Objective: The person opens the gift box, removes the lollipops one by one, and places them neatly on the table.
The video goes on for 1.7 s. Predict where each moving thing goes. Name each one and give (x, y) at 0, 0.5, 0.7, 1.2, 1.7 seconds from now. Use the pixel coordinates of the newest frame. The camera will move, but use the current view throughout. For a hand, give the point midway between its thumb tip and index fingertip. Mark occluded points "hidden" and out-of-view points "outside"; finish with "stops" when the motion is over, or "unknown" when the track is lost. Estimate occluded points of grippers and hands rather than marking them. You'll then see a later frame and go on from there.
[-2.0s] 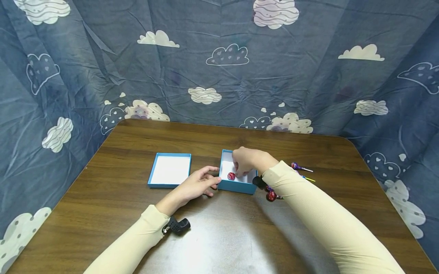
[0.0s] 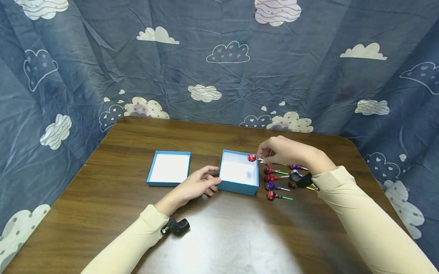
red lollipop: (253, 158) (282, 164) (292, 170) (298, 188) hidden
right hand: (267, 162) (295, 168) (304, 174) (312, 191) unknown

